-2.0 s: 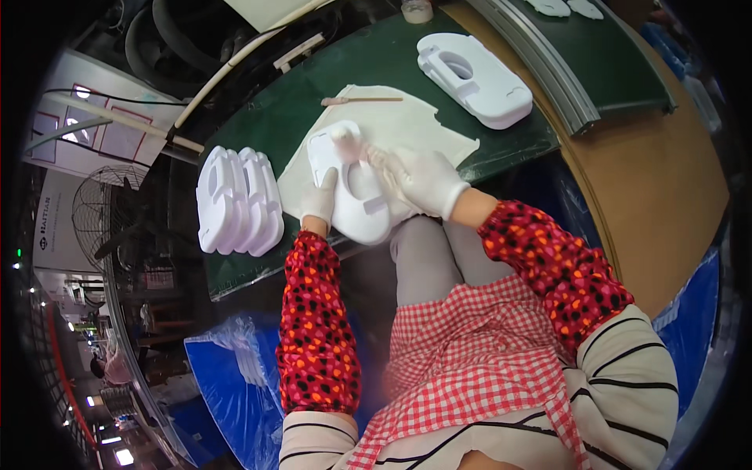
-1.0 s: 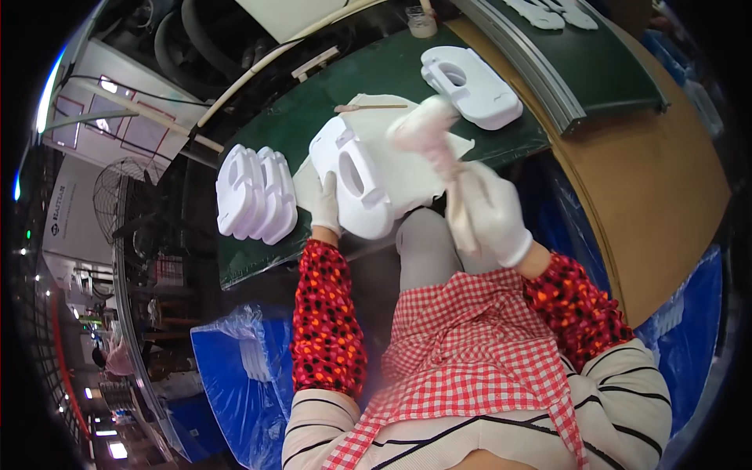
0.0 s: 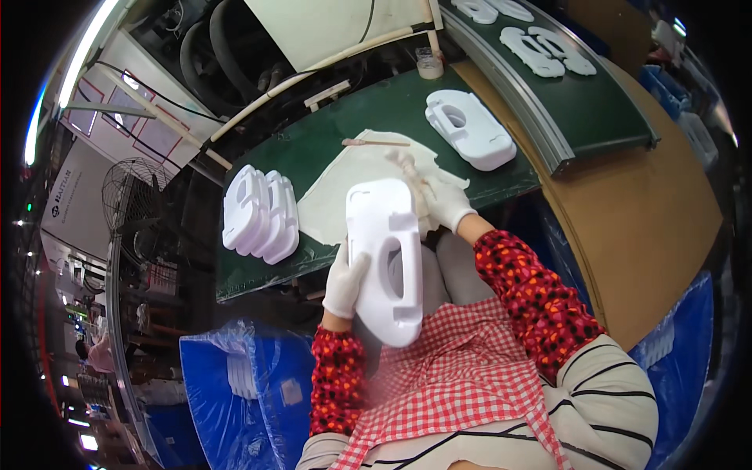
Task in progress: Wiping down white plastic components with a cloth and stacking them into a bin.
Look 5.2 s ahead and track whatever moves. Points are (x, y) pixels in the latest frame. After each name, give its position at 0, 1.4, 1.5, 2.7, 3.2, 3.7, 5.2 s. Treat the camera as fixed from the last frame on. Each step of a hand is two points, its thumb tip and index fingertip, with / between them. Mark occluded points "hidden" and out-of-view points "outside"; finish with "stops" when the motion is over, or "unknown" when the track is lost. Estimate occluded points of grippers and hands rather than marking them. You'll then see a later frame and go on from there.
white plastic component with handle opening: (385, 258) (467, 113) (472, 115) (463, 112) stops
cloth-wrapped mallet: (414, 179) (400, 188) (400, 188) hidden hidden hidden hidden
stack of four white plastic components: (260, 213) (260, 213) (260, 213) (269, 208) (309, 193) (278, 182) (237, 442)
left hand: (364, 254)/(357, 234) (390, 295)/(389, 289) (382, 305)/(378, 299) (302, 242)/(293, 229) (302, 220)/(299, 227) (285, 204)/(273, 201) (247, 444)/(232, 438)
right hand: (419, 177)/(423, 188) (455, 119)/(452, 107) (433, 128)/(429, 122) (253, 208)/(261, 172) (328, 175)/(335, 161) (301, 183)/(302, 173) (261, 437)/(263, 437)

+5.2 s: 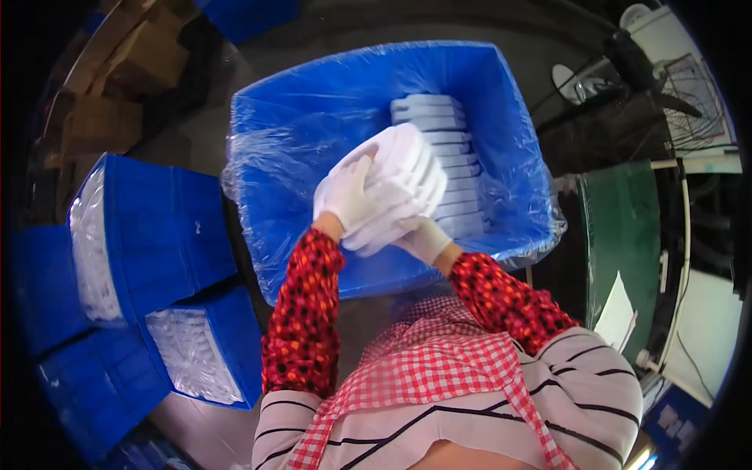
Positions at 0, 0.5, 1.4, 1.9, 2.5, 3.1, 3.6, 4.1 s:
stack of four white plastic components: (385, 188) (388, 216) (374, 226) (370, 227) (375, 236) (378, 229) hidden hidden
woven seat cushion: hidden hidden hidden hidden hidden hidden (489, 358) (476, 371)
left hand: (380, 197)/(370, 157) (378, 214)/(388, 196) (382, 229)/(389, 221) (349, 220)/(339, 214) (354, 242)/(337, 228) (356, 234)/(344, 220) (443, 205)/(441, 187) (566, 298)/(578, 298)
right hand: (403, 222)/(391, 211) (372, 260)/(373, 249) (384, 247)/(378, 260) (388, 175)/(389, 167) (396, 205)/(393, 197) (496, 214)/(499, 208) (522, 321)/(522, 320) (486, 347)/(493, 351)

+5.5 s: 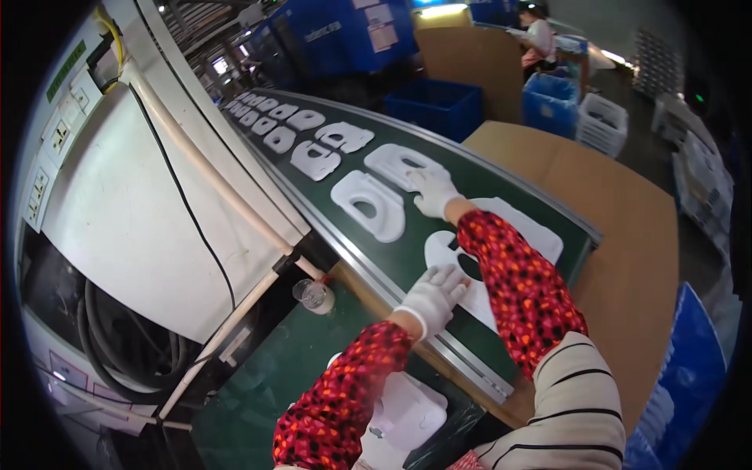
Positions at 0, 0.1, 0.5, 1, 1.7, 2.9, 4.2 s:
cloth-wrapped mallet: (354, 466) (354, 466) (354, 466) (354, 466) (354, 466) hidden (349, 445)
white plastic half shell: (461, 276) (452, 270) (446, 291) outside outside hidden outside
white plastic half shell: (405, 167) (403, 165) (414, 170) (409, 174) outside hidden outside
left hand: (446, 315)/(463, 287) (445, 317)/(465, 286) (446, 316)/(461, 297) outside outside outside outside
right hand: (417, 201)/(411, 179) (412, 199)/(403, 172) (423, 206)/(417, 179) (416, 196)/(413, 165) outside/(323, 465) outside (358, 453)/(353, 440)

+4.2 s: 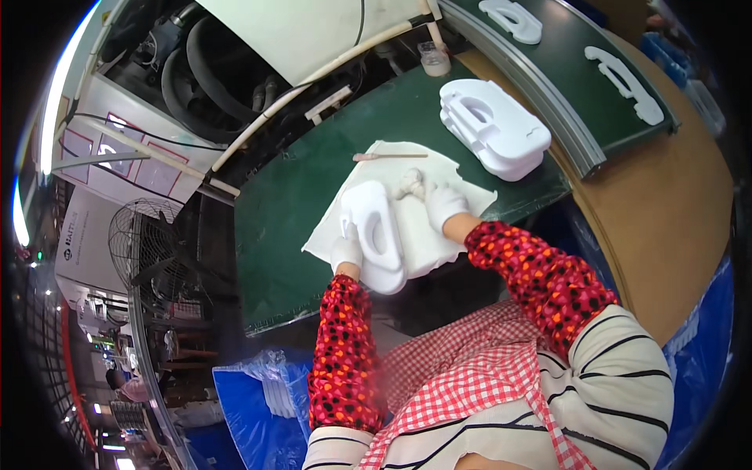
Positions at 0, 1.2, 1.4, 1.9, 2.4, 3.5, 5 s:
cloth-wrapped mallet: (421, 193) (419, 264) (411, 264) (453, 233) (439, 268) (424, 180) (433, 202)
white plastic half shell: (369, 239) (370, 237) (367, 238) (359, 242) (369, 259) (371, 279) (366, 275)
white plastic half shell: (376, 234) (377, 232) (374, 233) (368, 237) (379, 253) (386, 269) (372, 271)
left hand: (350, 223)/(349, 241) (351, 221)/(349, 241) (350, 220)/(347, 240) (336, 235)/(352, 232) (342, 252)/(366, 243) (338, 289)/(350, 276) (352, 315)/(341, 296)
right hand: (427, 200)/(426, 188) (429, 260)/(434, 276) (432, 265)/(431, 281) (460, 258)/(449, 266) (449, 280)/(444, 290) (435, 185)/(440, 184) (447, 317)/(435, 288)

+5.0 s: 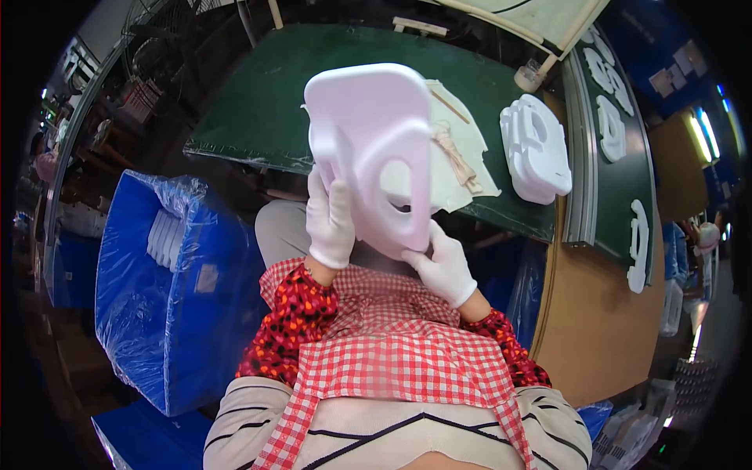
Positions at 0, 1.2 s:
white plastic half shell: (370, 159) (262, 117)
white plastic half shell: (378, 159) (270, 118)
left hand: (335, 181)/(328, 160) (242, 123)/(240, 120)
right hand: (405, 251)/(413, 218) (575, 251)/(576, 248)

